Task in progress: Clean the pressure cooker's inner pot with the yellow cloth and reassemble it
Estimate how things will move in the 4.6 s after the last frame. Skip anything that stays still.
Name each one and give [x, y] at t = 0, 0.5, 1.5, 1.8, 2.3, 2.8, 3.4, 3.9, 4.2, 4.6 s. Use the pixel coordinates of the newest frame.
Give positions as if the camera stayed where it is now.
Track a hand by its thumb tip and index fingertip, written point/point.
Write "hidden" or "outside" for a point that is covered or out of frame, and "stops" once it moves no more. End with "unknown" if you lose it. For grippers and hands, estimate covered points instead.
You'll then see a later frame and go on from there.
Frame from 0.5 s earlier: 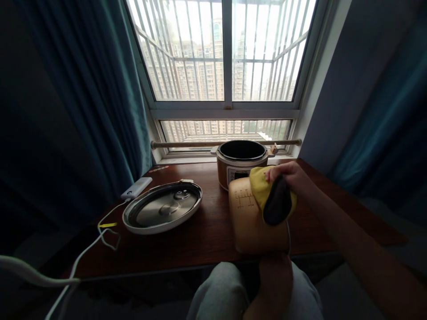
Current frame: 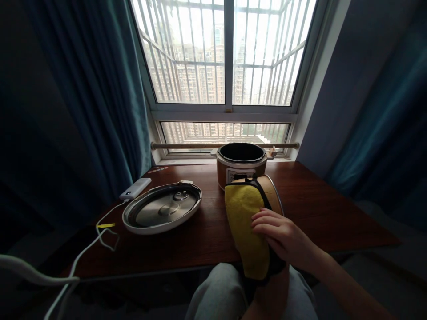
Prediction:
yellow cloth with dark trim: [251, 229] [255, 225] [271, 215] [244, 213] [264, 217] [256, 216] [248, 218] [234, 217] [232, 221] [235, 217]
right hand: [264, 233]/[252, 238] [281, 209]/[280, 191] [290, 228]/[284, 215] [285, 221]/[280, 209] [281, 207]/[277, 196] [280, 221]/[271, 214] [274, 217]/[265, 211] [272, 216]/[262, 210] [273, 216]/[264, 210] [276, 214]/[268, 209]

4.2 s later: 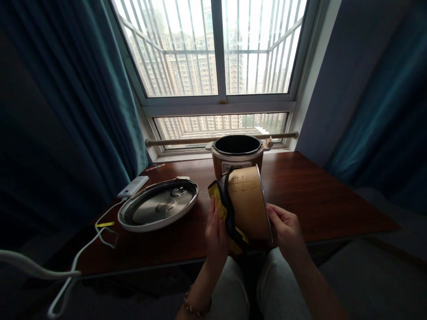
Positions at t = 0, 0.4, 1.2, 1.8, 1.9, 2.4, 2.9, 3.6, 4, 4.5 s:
yellow cloth with dark trim: [225, 215] [229, 211] [231, 223] [247, 220] [233, 218] [249, 220] [230, 220] [240, 224] [242, 221] [228, 222]
left hand: [221, 218]/[218, 200] [224, 215]/[222, 198] [227, 229]/[224, 210] [244, 227]/[250, 210] [230, 222]/[232, 203] [246, 234]/[254, 218] [226, 234]/[221, 217] [243, 242]/[246, 224] [241, 233]/[245, 216] [224, 230]/[216, 215]
right hand: [267, 208]/[259, 203] [270, 207]/[262, 202] [274, 237]/[267, 227] [268, 213]/[261, 205] [268, 212]/[261, 206] [266, 200]/[261, 196] [269, 217]/[260, 207] [269, 214]/[259, 210] [266, 208]/[258, 205] [267, 219]/[262, 215]

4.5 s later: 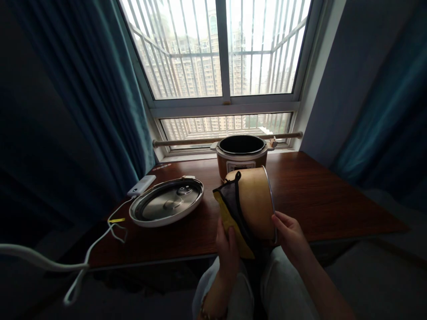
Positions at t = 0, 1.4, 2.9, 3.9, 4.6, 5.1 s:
yellow cloth with dark trim: [233, 219] [230, 214] [224, 214] [229, 229] hidden hidden
left hand: [230, 226]/[222, 212] [227, 217]/[221, 203] [222, 215]/[221, 207] [231, 243]/[228, 225] unknown
right hand: [272, 215]/[266, 212] [270, 199]/[262, 196] unknown

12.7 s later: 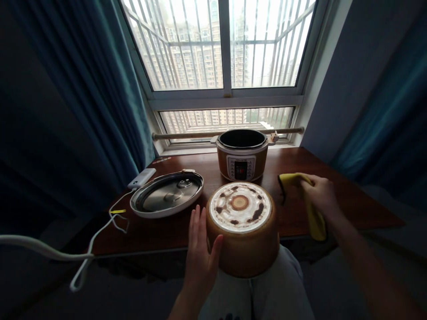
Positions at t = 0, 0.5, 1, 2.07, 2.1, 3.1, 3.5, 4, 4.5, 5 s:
gold inner pot: [242, 228] [242, 228] [243, 228] [251, 230] [252, 231] [247, 226] stops
yellow cloth with dark trim: [307, 199] [248, 222] [268, 204] [273, 194] [275, 195] [268, 196] [255, 224] [246, 241] [230, 230] [238, 232]
left hand: [217, 232]/[204, 210] [213, 220]/[199, 208] [213, 220]/[205, 208] [223, 217]/[216, 204] [224, 217]/[217, 204] [219, 215]/[213, 204] [219, 215]/[212, 204] [202, 218]/[199, 204] [221, 234]/[214, 211] [251, 242]/[243, 213]
right hand: [299, 181]/[295, 177] [238, 253]/[228, 230] [258, 194]/[251, 188] [254, 181]/[251, 186] [255, 182]/[252, 186] [253, 184]/[246, 184] [254, 235]/[242, 227] [234, 248]/[223, 236] [218, 204]/[214, 191] [275, 201]/[274, 190]

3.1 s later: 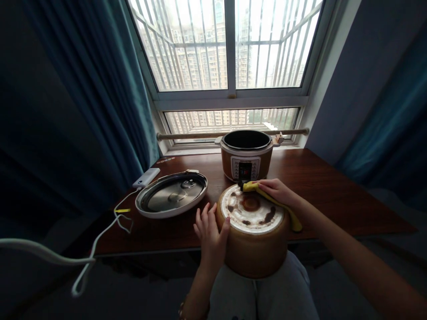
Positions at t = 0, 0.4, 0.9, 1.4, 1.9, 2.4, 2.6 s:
yellow cloth with dark trim: [274, 198] [262, 227] [253, 245] [235, 233] [244, 235] [235, 228] [225, 213]
left hand: [224, 217]/[217, 205] [223, 217]/[216, 206] [206, 220]/[204, 205] [226, 237]/[219, 213] [257, 246]/[248, 215] [236, 219]/[244, 210] [226, 193]/[231, 190]
right hand: [258, 186]/[251, 185] [260, 239]/[248, 231] [240, 252]/[229, 239] [224, 206]/[219, 193] [281, 204]/[280, 193] [281, 207]/[276, 194] [281, 207]/[276, 194]

